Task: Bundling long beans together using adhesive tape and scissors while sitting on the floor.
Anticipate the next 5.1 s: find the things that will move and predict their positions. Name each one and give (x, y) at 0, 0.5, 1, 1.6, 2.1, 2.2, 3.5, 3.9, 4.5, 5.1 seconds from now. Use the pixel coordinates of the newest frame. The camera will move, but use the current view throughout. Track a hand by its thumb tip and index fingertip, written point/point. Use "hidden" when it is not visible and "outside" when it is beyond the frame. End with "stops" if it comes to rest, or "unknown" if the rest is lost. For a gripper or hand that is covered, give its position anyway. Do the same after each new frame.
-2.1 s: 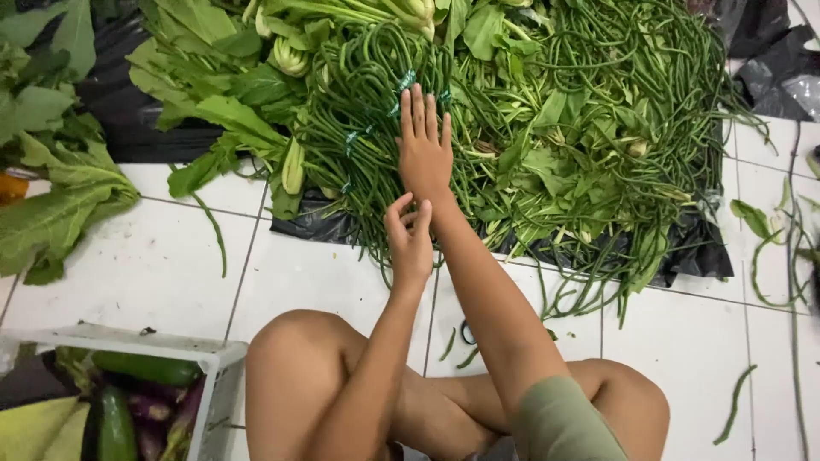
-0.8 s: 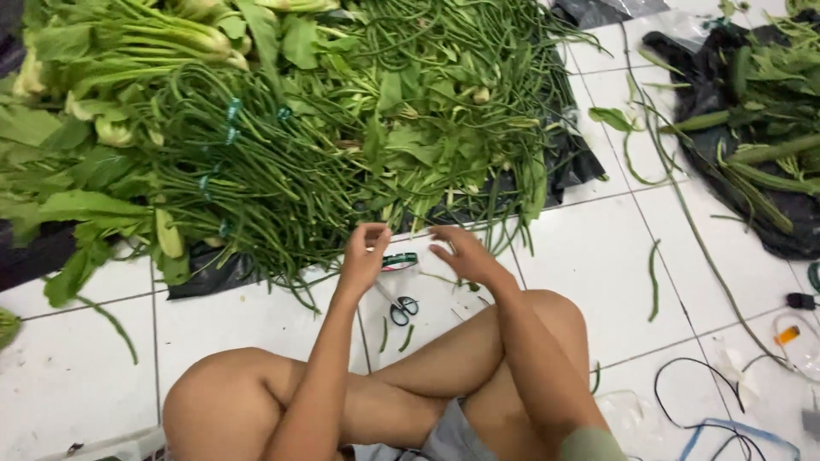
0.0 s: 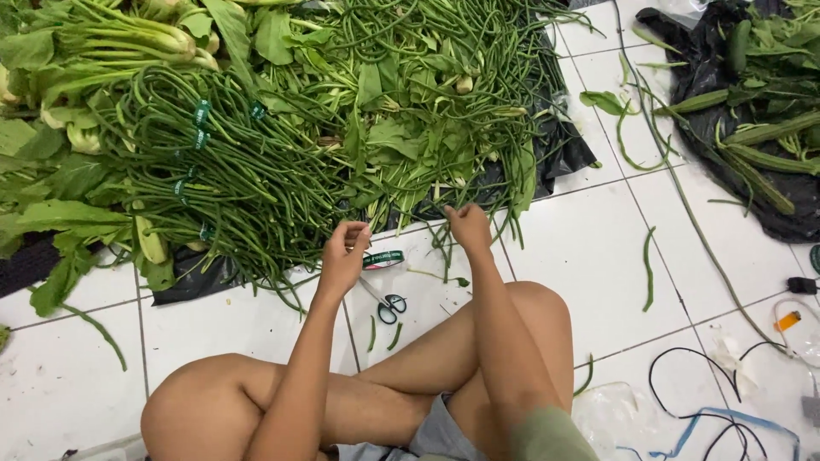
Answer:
bunch of long beans: (446, 228) (443, 202) (406, 205) (258, 206) (274, 201) (281, 201) (295, 208) (297, 207) (306, 206) (313, 230)
left hand: (366, 228)/(367, 226) (381, 229)/(381, 226) (369, 212)/(379, 210) (261, 206)/(281, 216) (269, 206)/(293, 197) (274, 206)/(298, 197) (296, 218)/(315, 215) (297, 217)/(315, 218) stops
right hand: (450, 209)/(459, 221) (439, 192)/(439, 207) (453, 186)/(438, 183) (441, 236)/(445, 236) (446, 186)/(445, 186) (445, 188)/(444, 188) (428, 213)/(427, 206) (422, 218)/(424, 205) (431, 193)/(428, 186) (375, 244)/(371, 221)

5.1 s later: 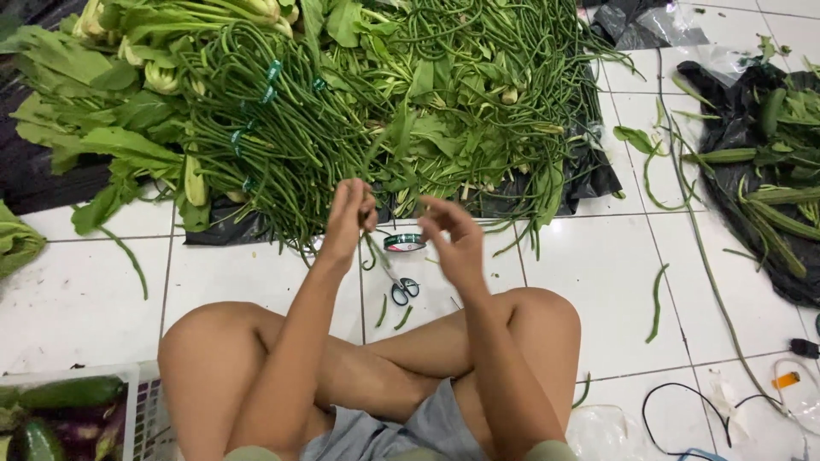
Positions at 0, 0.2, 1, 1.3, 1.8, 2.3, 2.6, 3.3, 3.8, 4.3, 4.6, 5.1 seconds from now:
bunch of long beans: (361, 199) (360, 196) (404, 215) (405, 215) (364, 194) (363, 189) (358, 187) (358, 200) (366, 202) (370, 207) (370, 214) (361, 210)
left hand: (352, 180)/(365, 191) (360, 186)/(372, 194) (389, 206)/(412, 230) (390, 212)/(412, 228) (350, 191)/(374, 202) (350, 185)/(373, 199) (351, 190)/(368, 196) (350, 191)/(371, 193) (366, 197)/(377, 192) (375, 203)/(380, 199) (364, 198)/(382, 200) (367, 200)/(381, 197)
right hand: (417, 220)/(418, 198) (370, 244)/(374, 226) (423, 208)/(435, 167) (428, 212)/(413, 212) (432, 218)/(434, 213) (459, 227)/(462, 223) (458, 209)/(455, 200) (411, 212)/(410, 206) (382, 225)/(389, 214) (372, 232)/(380, 224) (369, 237)/(376, 232) (371, 227)/(374, 226)

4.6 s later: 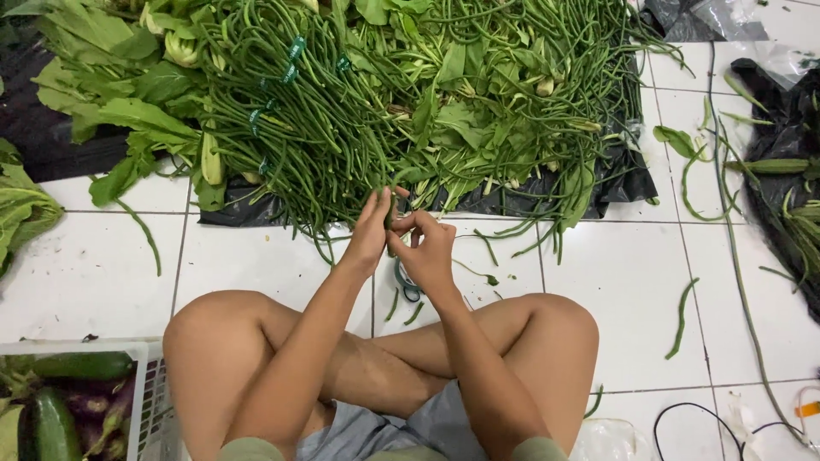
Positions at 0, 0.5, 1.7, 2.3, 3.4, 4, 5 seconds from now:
bunch of long beans: (389, 207) (380, 204) (386, 198) (374, 192) (363, 184) (362, 185) (383, 212)
left hand: (384, 191)/(403, 193) (388, 193)/(403, 191) (394, 197)/(411, 208) (384, 189)/(388, 210) (376, 182)/(379, 203) (374, 184)/(374, 205) (402, 213)/(379, 229)
right hand: (387, 233)/(395, 228) (390, 223)/(393, 223) (390, 226)/(399, 221) (481, 220)/(493, 210) (452, 187)/(448, 175) (462, 173)/(456, 152) (591, 242)/(586, 175)

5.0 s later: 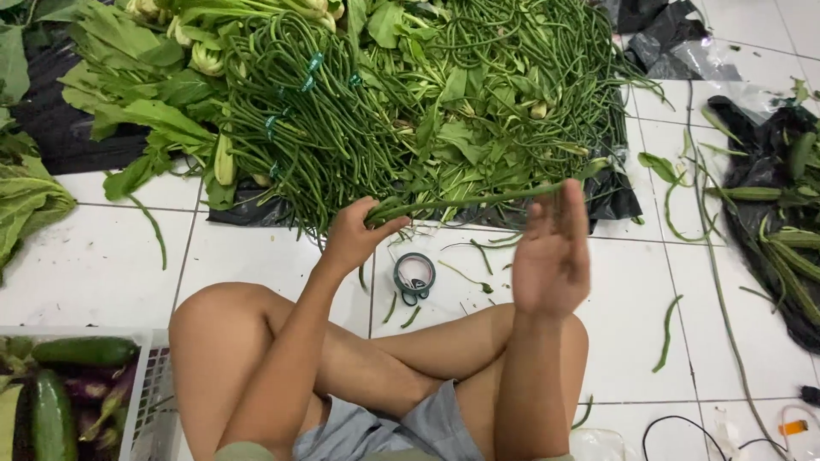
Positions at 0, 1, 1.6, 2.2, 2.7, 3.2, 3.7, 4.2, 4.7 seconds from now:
bunch of long beans: (391, 211) (369, 198) (346, 182) (397, 215) (386, 213) (389, 209) (349, 191) (390, 214) (419, 229)
left hand: (408, 214)/(384, 229) (376, 202)/(367, 227) (352, 187)/(354, 216) (397, 221)/(384, 248) (398, 216)/(391, 230) (401, 213)/(402, 229) (355, 189)/(366, 208) (408, 217)/(408, 221) (439, 250)/(434, 234)
right hand: (582, 240)/(577, 181) (443, 222)/(428, 228) (504, 203)/(478, 219) (404, 247)/(408, 228) (447, 214)/(445, 243) (429, 219)/(415, 224) (421, 239)/(414, 258) (426, 223)/(417, 209) (434, 224)/(426, 212)

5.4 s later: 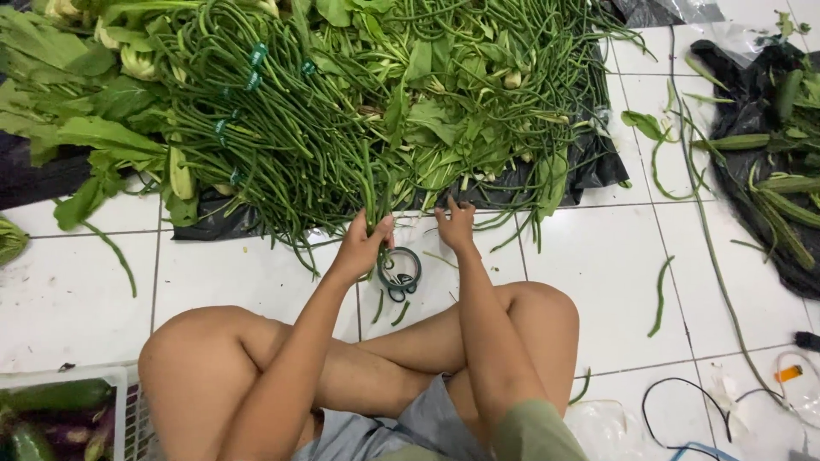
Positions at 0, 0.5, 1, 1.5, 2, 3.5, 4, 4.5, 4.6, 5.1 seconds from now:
bunch of long beans: (372, 207) (356, 203) (335, 199) (382, 229) (365, 216) (379, 228) (327, 184) (373, 222) (373, 222) (345, 204)
left hand: (390, 216)/(390, 231) (383, 205)/(360, 211) (369, 221)/(360, 199) (400, 247)/(395, 246) (385, 231)/(374, 243) (387, 237)/(390, 247) (326, 190)/(348, 207) (385, 229)/(393, 235) (386, 229)/(398, 235) (357, 202)/(363, 221)
right hand: (436, 207)/(449, 196) (434, 196)/(436, 187) (384, 253)/(380, 245) (421, 247)/(420, 241) (483, 218)/(475, 199) (404, 236)/(395, 237) (427, 227)/(414, 231) (420, 216)/(413, 212) (421, 216)/(412, 209) (399, 223)/(378, 231)

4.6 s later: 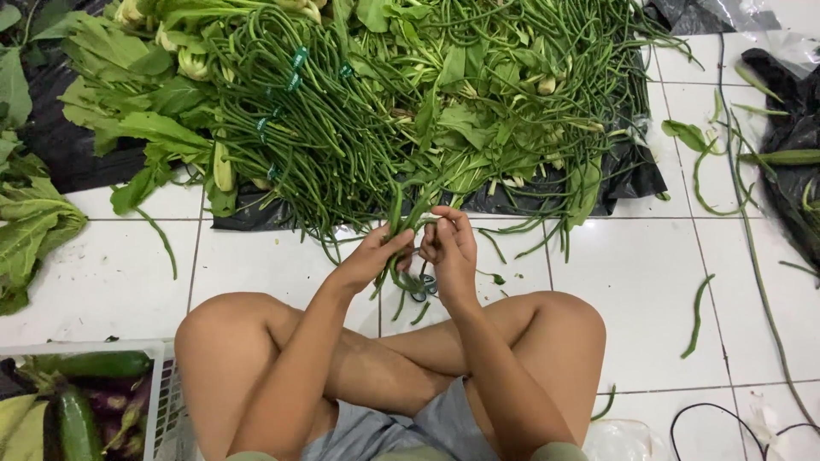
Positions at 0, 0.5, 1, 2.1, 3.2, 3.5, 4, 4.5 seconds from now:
bunch of long beans: (397, 224) (370, 205) (416, 238) (410, 237) (423, 241) (425, 239) (420, 239) (411, 229)
left hand: (409, 232)/(420, 238) (382, 204)/(387, 223) (445, 267)/(433, 251) (419, 252)/(425, 227) (429, 263)/(433, 242) (426, 257)/(428, 252) (424, 256)/(431, 256) (418, 247)/(419, 246)
right hand: (444, 220)/(435, 213) (422, 227)/(401, 234) (470, 214)/(443, 225) (400, 235)/(408, 232) (409, 233)/(411, 225) (408, 223)/(411, 233) (475, 198)/(450, 194) (454, 201)/(442, 198)

